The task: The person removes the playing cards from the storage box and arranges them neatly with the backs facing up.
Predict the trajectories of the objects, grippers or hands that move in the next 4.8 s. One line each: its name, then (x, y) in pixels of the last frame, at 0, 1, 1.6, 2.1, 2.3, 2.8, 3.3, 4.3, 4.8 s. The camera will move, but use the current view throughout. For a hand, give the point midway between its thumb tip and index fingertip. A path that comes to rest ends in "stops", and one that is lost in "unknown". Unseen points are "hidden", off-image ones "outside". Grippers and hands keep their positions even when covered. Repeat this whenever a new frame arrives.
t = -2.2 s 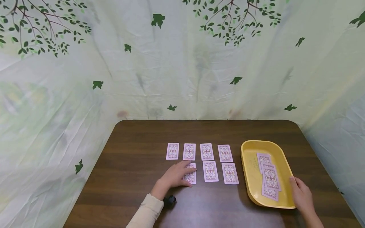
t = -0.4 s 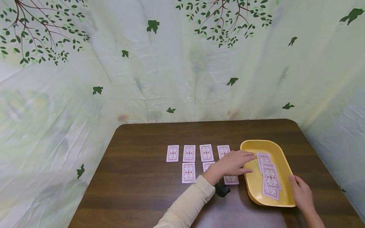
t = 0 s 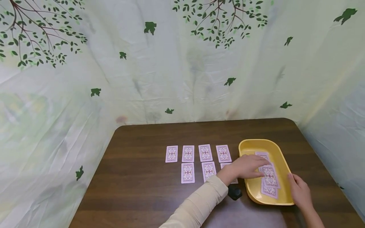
pink-backed playing card: (270, 177) (272, 179) (272, 179) (273, 181) (272, 181) (272, 182) (270, 184) (272, 185) (273, 171)
left hand: (262, 170) (270, 185) (272, 186) (272, 188) (272, 186) (271, 186) (270, 186) (266, 189) (269, 173)

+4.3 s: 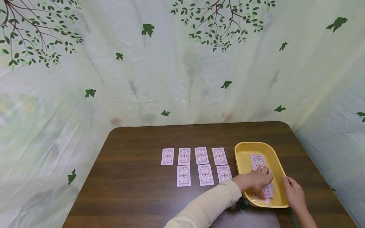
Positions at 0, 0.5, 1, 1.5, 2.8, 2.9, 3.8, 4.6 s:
pink-backed playing card: (267, 187) (268, 173) (207, 162) (168, 169) (162, 179) (162, 179) (162, 179) (165, 177)
left hand: (262, 191) (264, 175) (204, 163) (167, 171) (163, 182) (163, 181) (162, 179) (162, 182)

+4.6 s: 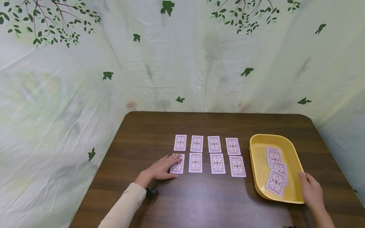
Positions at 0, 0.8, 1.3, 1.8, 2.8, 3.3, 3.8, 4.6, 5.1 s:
pink-backed playing card: (276, 182) (276, 182) (276, 182) (278, 184) (280, 187) (281, 187) (284, 186) (278, 160) (246, 174)
left hand: (175, 168) (250, 162) (279, 181) (275, 187) (277, 188) (278, 191) (281, 187) (274, 159) (242, 171)

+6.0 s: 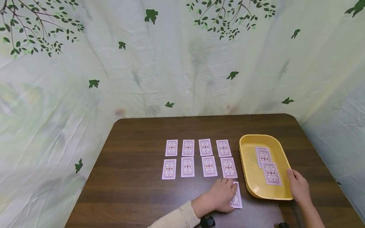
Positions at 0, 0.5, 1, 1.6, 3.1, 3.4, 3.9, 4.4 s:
left hand: (230, 196) (231, 197) (230, 195) (231, 193) (271, 179) (271, 181) (270, 182) (271, 179)

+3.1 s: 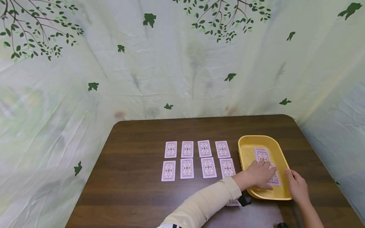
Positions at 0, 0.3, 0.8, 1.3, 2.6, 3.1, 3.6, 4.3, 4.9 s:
pink-backed playing card: (271, 175) (271, 175) (272, 176) (273, 179) (272, 182) (272, 182) (273, 177) (232, 170) (210, 187)
left hand: (270, 179) (270, 181) (269, 182) (270, 179) (268, 181) (270, 184) (270, 179) (230, 171) (208, 188)

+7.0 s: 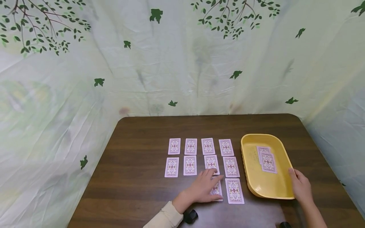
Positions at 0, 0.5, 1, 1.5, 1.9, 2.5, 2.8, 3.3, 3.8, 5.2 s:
left hand: (218, 186) (246, 170) (265, 169) (273, 168) (273, 168) (267, 169) (268, 166) (269, 165) (267, 167) (272, 170)

